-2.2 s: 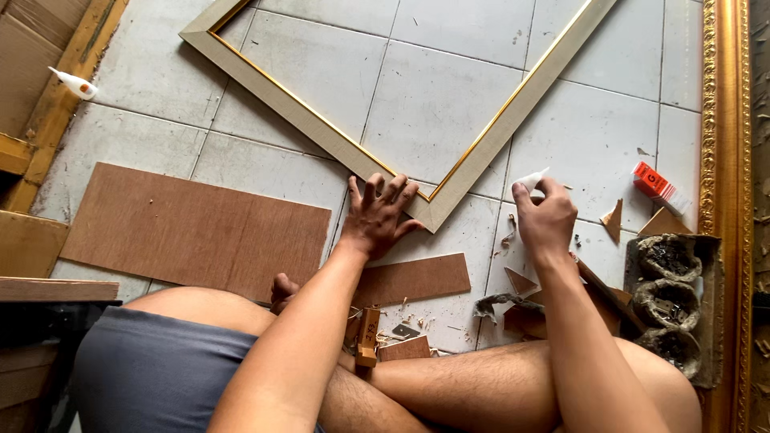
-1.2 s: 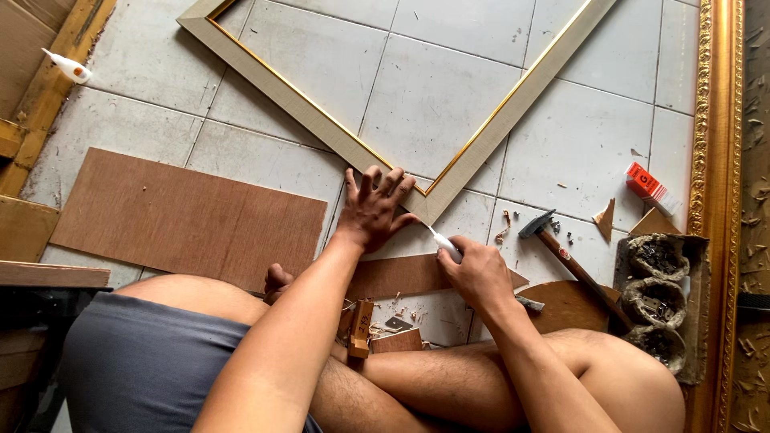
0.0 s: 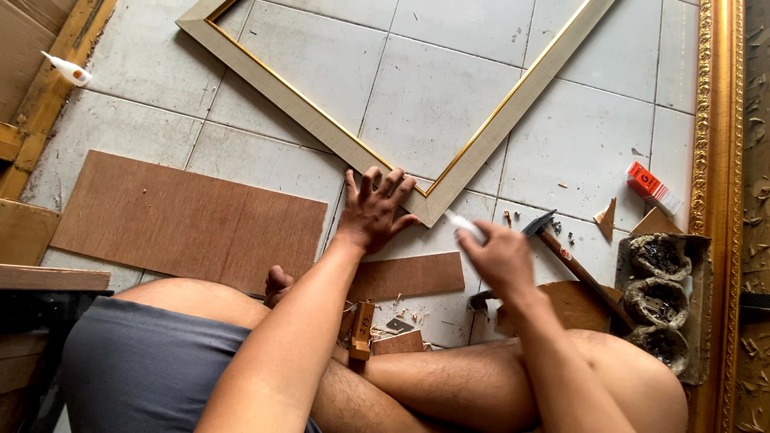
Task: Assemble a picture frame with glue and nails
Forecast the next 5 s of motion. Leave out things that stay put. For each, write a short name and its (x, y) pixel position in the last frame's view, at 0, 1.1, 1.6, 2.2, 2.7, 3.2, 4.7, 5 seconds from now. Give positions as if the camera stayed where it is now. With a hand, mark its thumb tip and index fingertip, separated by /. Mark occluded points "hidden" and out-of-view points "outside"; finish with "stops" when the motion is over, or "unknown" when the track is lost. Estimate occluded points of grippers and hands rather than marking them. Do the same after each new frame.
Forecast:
small white glue bottle: (467, 227) (520, 187) stops
dirty grey rag: (481, 300) (462, 256) (461, 227) (445, 226) (434, 228) (431, 229) (449, 246) (472, 305)
right hand: (462, 232)/(469, 228) (459, 267)/(461, 262) (462, 217)/(456, 212) (440, 227)/(444, 218) (433, 227)/(439, 220) (430, 227)/(438, 223) (436, 249)/(437, 248) (444, 216)/(446, 224)

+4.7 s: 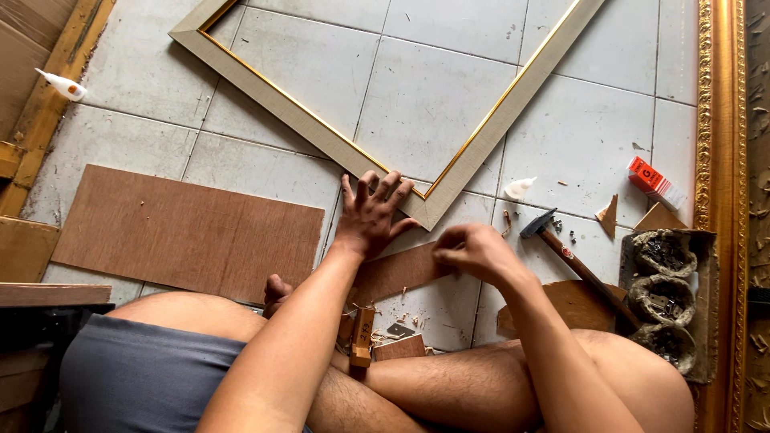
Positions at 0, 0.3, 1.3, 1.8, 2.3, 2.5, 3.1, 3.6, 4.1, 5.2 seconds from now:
small white glue bottle: (519, 189) (519, 189) (519, 189) (518, 186) (489, 201) (456, 248) (477, 237) stops
dirty grey rag: (448, 250) (473, 322) stops
narrow plywood strip: (403, 271) (408, 289) stops
left hand: (418, 221)/(411, 185) (417, 222)/(411, 184) (421, 241)/(409, 191) (420, 236)/(411, 190) (404, 199)/(397, 216) (423, 232)/(392, 248) (389, 289)/(394, 266) (378, 274)/(384, 263) (372, 280)/(385, 253) (377, 259)/(378, 246)
right hand: (434, 254)/(435, 254) (441, 221)/(443, 229) (443, 225)/(445, 240) (515, 189)/(501, 199) (473, 207)/(481, 209) (438, 257)/(437, 240) (468, 252)/(475, 233) (391, 340)/(395, 326) (400, 330)/(403, 325) (384, 327)/(403, 316)

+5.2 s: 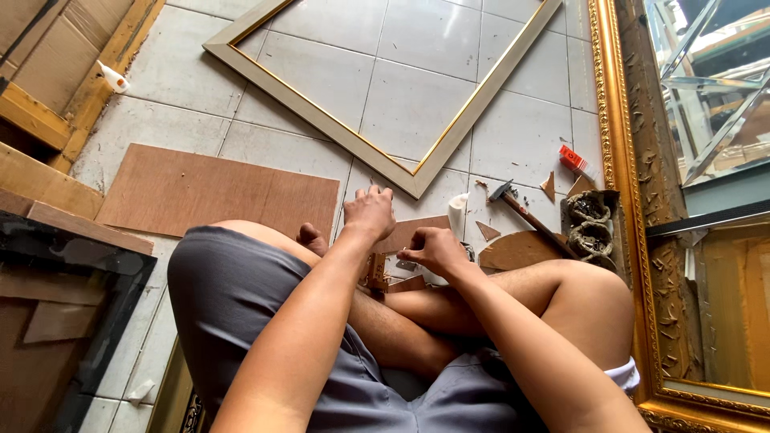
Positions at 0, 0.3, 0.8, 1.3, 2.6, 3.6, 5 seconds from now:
small metal plane blade: (405, 263) (405, 259) (429, 217) (427, 193) (422, 196) stops
left hand: (388, 211)/(387, 203) (391, 210)/(394, 200) (391, 213)/(410, 175) (393, 214)/(409, 181) (393, 219)/(406, 183) (393, 220)/(405, 188) (393, 227)/(405, 189)
right hand: (399, 257)/(412, 251) (406, 266)/(405, 255) (430, 219)/(433, 214) (433, 192)/(428, 180) (427, 194)/(427, 197) stops

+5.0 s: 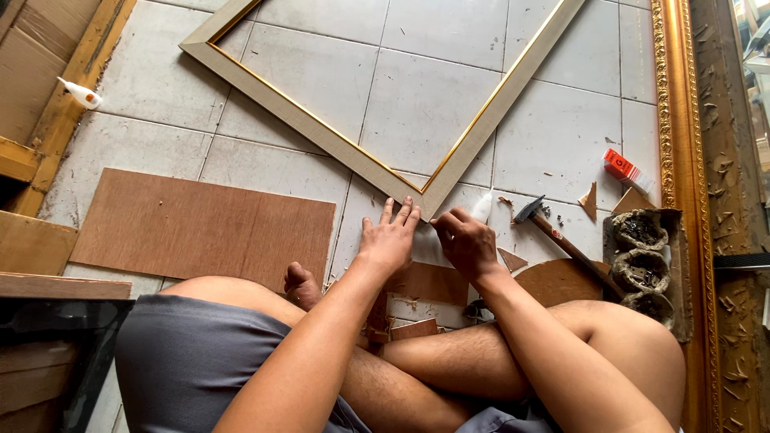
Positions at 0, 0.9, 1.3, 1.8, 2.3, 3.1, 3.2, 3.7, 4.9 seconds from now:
beige picture frame with gold trim: (393, 66) (393, 66) (393, 66) (393, 66) (432, 28) (421, 17) (423, 13) outside outside
small white glue bottle: (482, 207) (482, 207) (478, 221) (408, 259) stops
large plywood sheet: (205, 229) (205, 229) (205, 229) (205, 229) (205, 229) (205, 229) (205, 229) (205, 229) (67, 60)
small metal plane blade: (434, 223) (437, 268) stops
left hand: (402, 256)/(416, 210) (397, 259)/(426, 223) (409, 254)/(429, 229) (391, 234)/(400, 217) (387, 213)/(375, 193) (340, 176)/(317, 168) (327, 166)/(297, 154) (292, 201)/(293, 192) outside
right hand: (438, 223)/(441, 230) (468, 216)/(476, 213) (469, 233)/(480, 219) (410, 272)/(409, 255) (441, 223)/(434, 177) (379, 213)/(380, 173) (351, 209)/(363, 171) (441, 144)/(452, 109) (378, 161)/(378, 133)

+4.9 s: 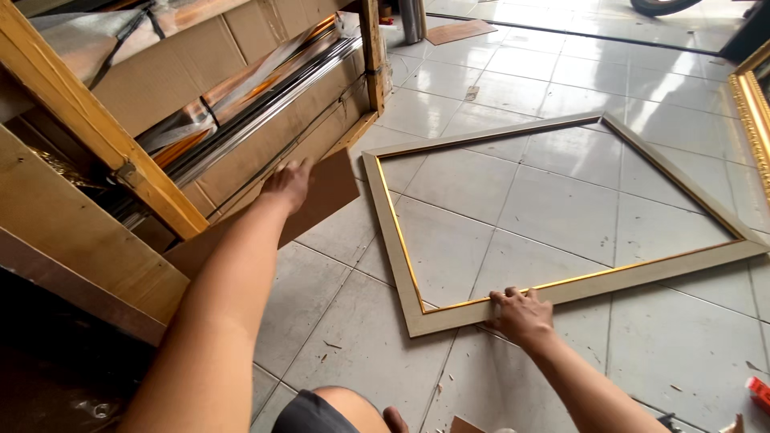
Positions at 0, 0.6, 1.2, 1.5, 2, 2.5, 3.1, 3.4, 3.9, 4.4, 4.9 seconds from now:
beige picture frame with gold trim: (535, 216) (537, 218) (537, 239) (549, 245) (580, 235) (553, 238) (556, 222) (545, 225) (514, 231) (499, 239) (512, 235)
large plywood sheet: (295, 207) (232, 235) stops
left hand: (305, 176)/(309, 170) (328, 262)/(325, 236) (363, 301)/(344, 278) (366, 286)/(349, 266) outside/(586, 391) (477, 341)/(453, 297) (480, 336)/(454, 297) (485, 338)/(460, 299) (482, 355)/(458, 321) (480, 376)/(448, 338) (504, 389)/(488, 343)
right hand: (488, 322)/(491, 296) (458, 321)/(475, 298) (591, 342)/(604, 315) (647, 368)/(672, 355) (586, 334)/(619, 337) (581, 379)/(621, 379) (490, 330)/(524, 349) (548, 376)/(551, 334) (475, 361)/(511, 343) (652, 355)/(624, 331) (598, 385)/(580, 359)

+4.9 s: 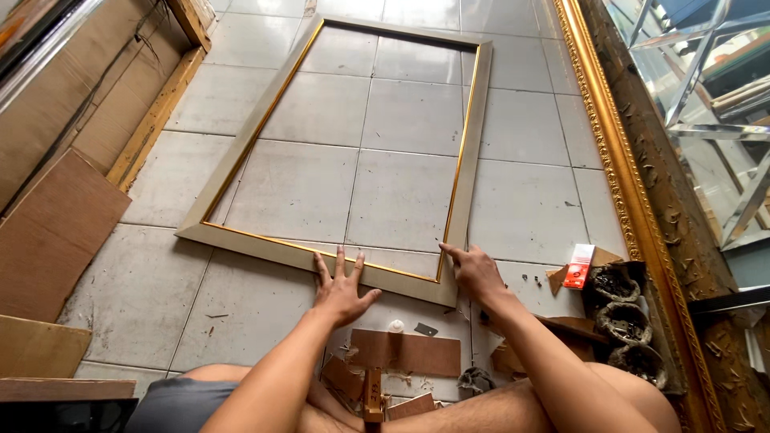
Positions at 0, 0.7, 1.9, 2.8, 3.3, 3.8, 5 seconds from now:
beige picture frame with gold trim: (359, 150) (374, 140) (360, 166) stops
small white glue bottle: (396, 330) (396, 330) (396, 330) (396, 330) (396, 330) (398, 331) (428, 286)
left hand: (380, 292)/(362, 258) (387, 286)/(403, 258) (418, 301)/(404, 247) (419, 299)/(405, 246) (418, 300)/(405, 249) (423, 306)/(404, 252) (419, 299)/(405, 251)
right hand: (457, 259)/(442, 244) (427, 245)/(420, 236) (420, 242)/(417, 235) (420, 244)/(417, 236) (424, 248)/(421, 231) (403, 333)/(399, 316) (423, 288)/(428, 285)

